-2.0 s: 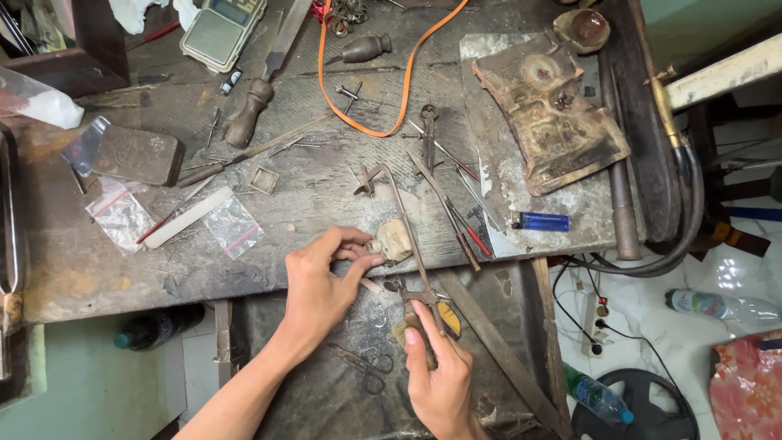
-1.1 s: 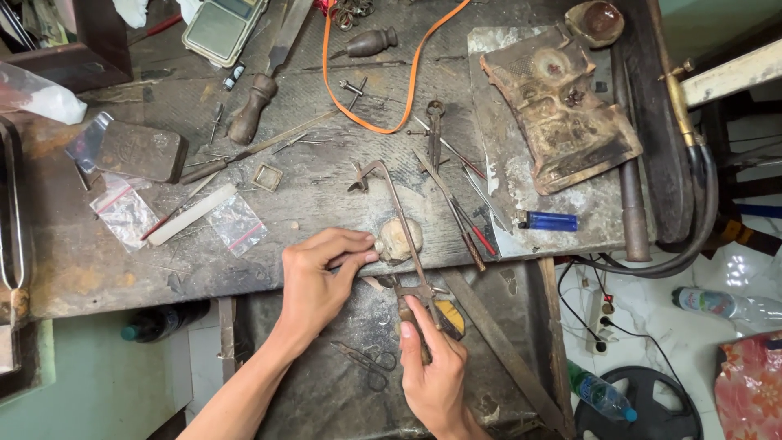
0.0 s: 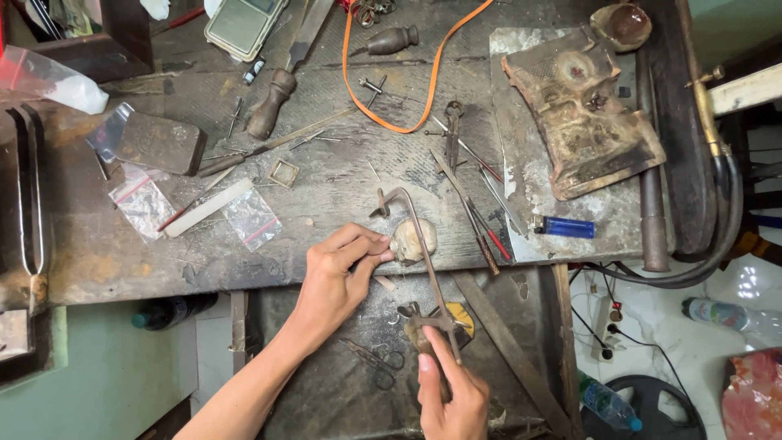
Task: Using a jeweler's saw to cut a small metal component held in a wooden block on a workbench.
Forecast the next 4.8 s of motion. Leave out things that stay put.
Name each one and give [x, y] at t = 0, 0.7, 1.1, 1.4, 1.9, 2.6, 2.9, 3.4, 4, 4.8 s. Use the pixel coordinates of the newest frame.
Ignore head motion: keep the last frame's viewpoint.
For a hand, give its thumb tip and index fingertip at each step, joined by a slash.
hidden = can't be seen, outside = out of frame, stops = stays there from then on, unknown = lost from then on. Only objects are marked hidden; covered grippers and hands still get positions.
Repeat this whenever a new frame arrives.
right hand: [426, 361]/[425, 330] [432, 367]/[432, 331] [423, 347]/[424, 312] [423, 350]/[425, 314] [433, 373]/[432, 338] [426, 365]/[427, 330] [427, 379]/[429, 345] [427, 374]/[430, 341] [427, 368]/[430, 334] [426, 364]/[428, 327]

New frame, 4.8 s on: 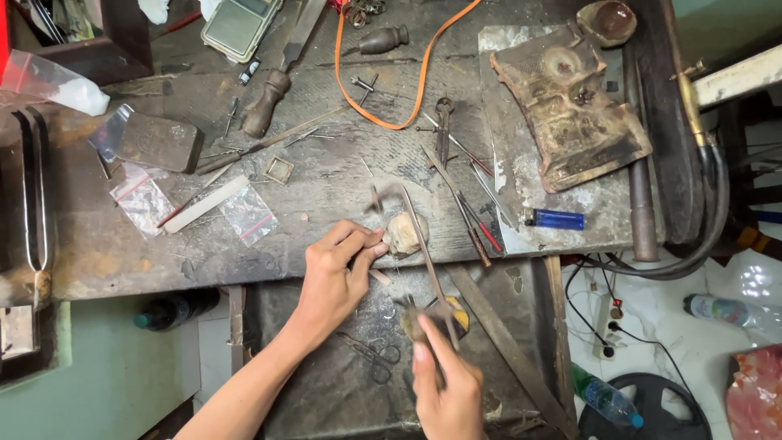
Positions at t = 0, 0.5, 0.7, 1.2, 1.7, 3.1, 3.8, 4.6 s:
right hand: [418, 354]/[421, 318] [421, 361]/[424, 328] [417, 350]/[420, 317] [420, 353]/[424, 318] [415, 358]/[418, 322] [411, 336]/[412, 302] [420, 353]/[425, 320] [419, 362]/[422, 329]

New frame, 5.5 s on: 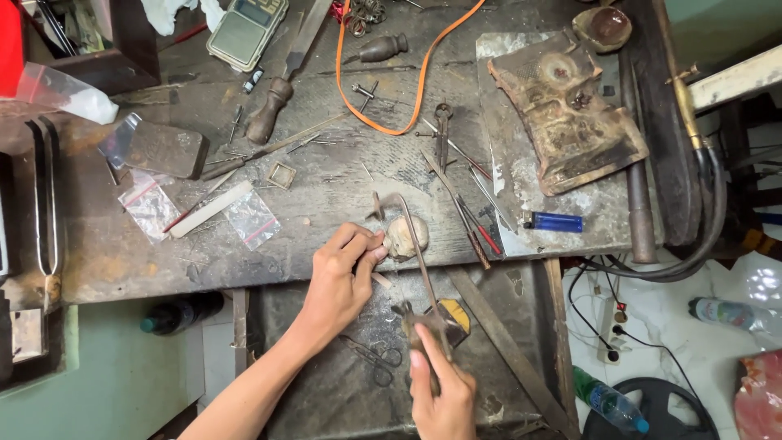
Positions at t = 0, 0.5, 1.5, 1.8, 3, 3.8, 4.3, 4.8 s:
jeweler's saw: [426, 281] [426, 263] [426, 283] [425, 284] [499, 268] stops
left hand: [379, 247]/[379, 253] [380, 247]/[380, 250] [380, 246]/[378, 256] [380, 247]/[378, 257] [377, 250]/[379, 239] stops
right hand: [414, 360]/[419, 328] [412, 338]/[414, 306] [410, 360]/[415, 327] [409, 361]/[414, 328] [459, 344]/[471, 320] stops

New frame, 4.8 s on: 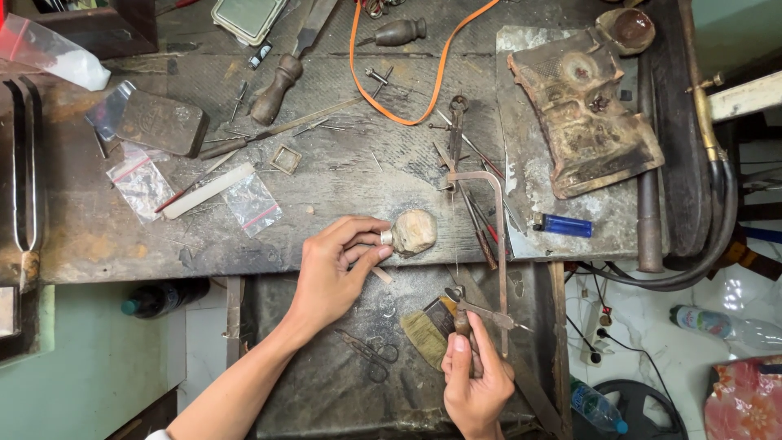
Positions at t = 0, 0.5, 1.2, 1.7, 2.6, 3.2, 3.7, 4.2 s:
jeweler's saw: [501, 266] [503, 266] [503, 267] [493, 269] [429, 284] [436, 281] [454, 276] [459, 273]
small silver ring: [386, 237] [387, 239] [368, 237] [368, 240] [368, 240] [368, 240] [368, 240] [381, 236]
white wax stick: [209, 191] [209, 191] [209, 191] [218, 185] [384, 298] [232, 196] stops
left hand: [389, 251]/[391, 230] [389, 249]/[393, 232] [371, 257]/[365, 257] [227, 193]/[216, 165] [375, 296]/[395, 282] [214, 207]/[216, 189] [355, 302]/[371, 294] [382, 245]/[389, 228]
right hand: [459, 341]/[472, 316] [460, 341]/[472, 315] [460, 343]/[471, 317] [456, 344]/[466, 319] [428, 362]/[436, 341] [434, 360]/[442, 338] [439, 357]/[447, 335] [441, 356]/[449, 329]

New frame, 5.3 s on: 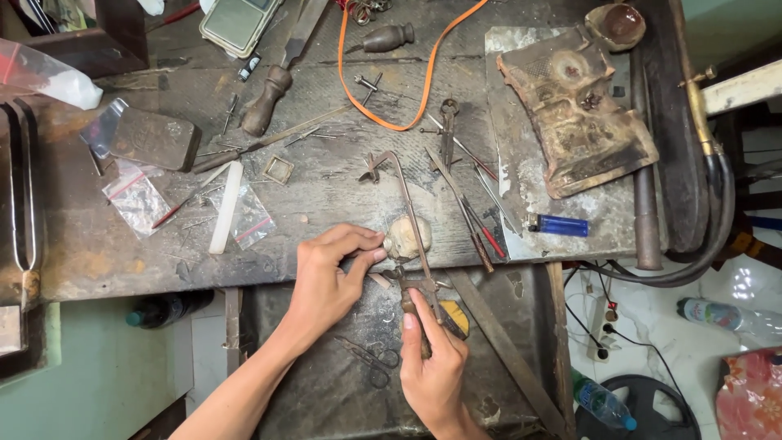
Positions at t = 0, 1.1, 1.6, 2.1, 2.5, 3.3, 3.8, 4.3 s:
jeweler's saw: [419, 244] [421, 275] [420, 258] [430, 287] [424, 264] [426, 272] [426, 265] [433, 285]
right hand: [407, 321]/[412, 292] [412, 361]/[417, 329] [413, 338]/[416, 305] [426, 370]/[427, 340] [413, 347]/[415, 310] [411, 355]/[415, 321] [414, 349]/[416, 314] [420, 368]/[423, 335]

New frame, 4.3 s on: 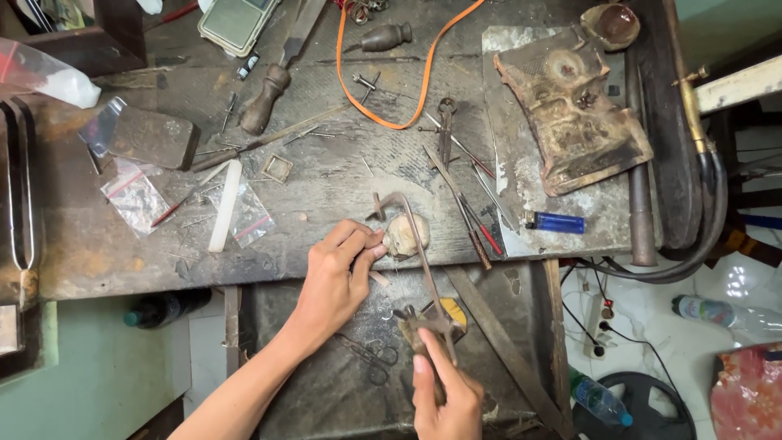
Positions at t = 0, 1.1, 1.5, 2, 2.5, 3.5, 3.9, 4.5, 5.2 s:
jeweler's saw: [431, 282] [426, 264] [426, 276] [423, 262] [424, 282] [429, 286] [429, 282] stops
right hand: [419, 365]/[422, 332] [415, 346]/[416, 313] [412, 358]/[417, 323] [409, 340]/[415, 306] [412, 361]/[417, 330] [419, 368]/[424, 338] [414, 362]/[419, 328] stops

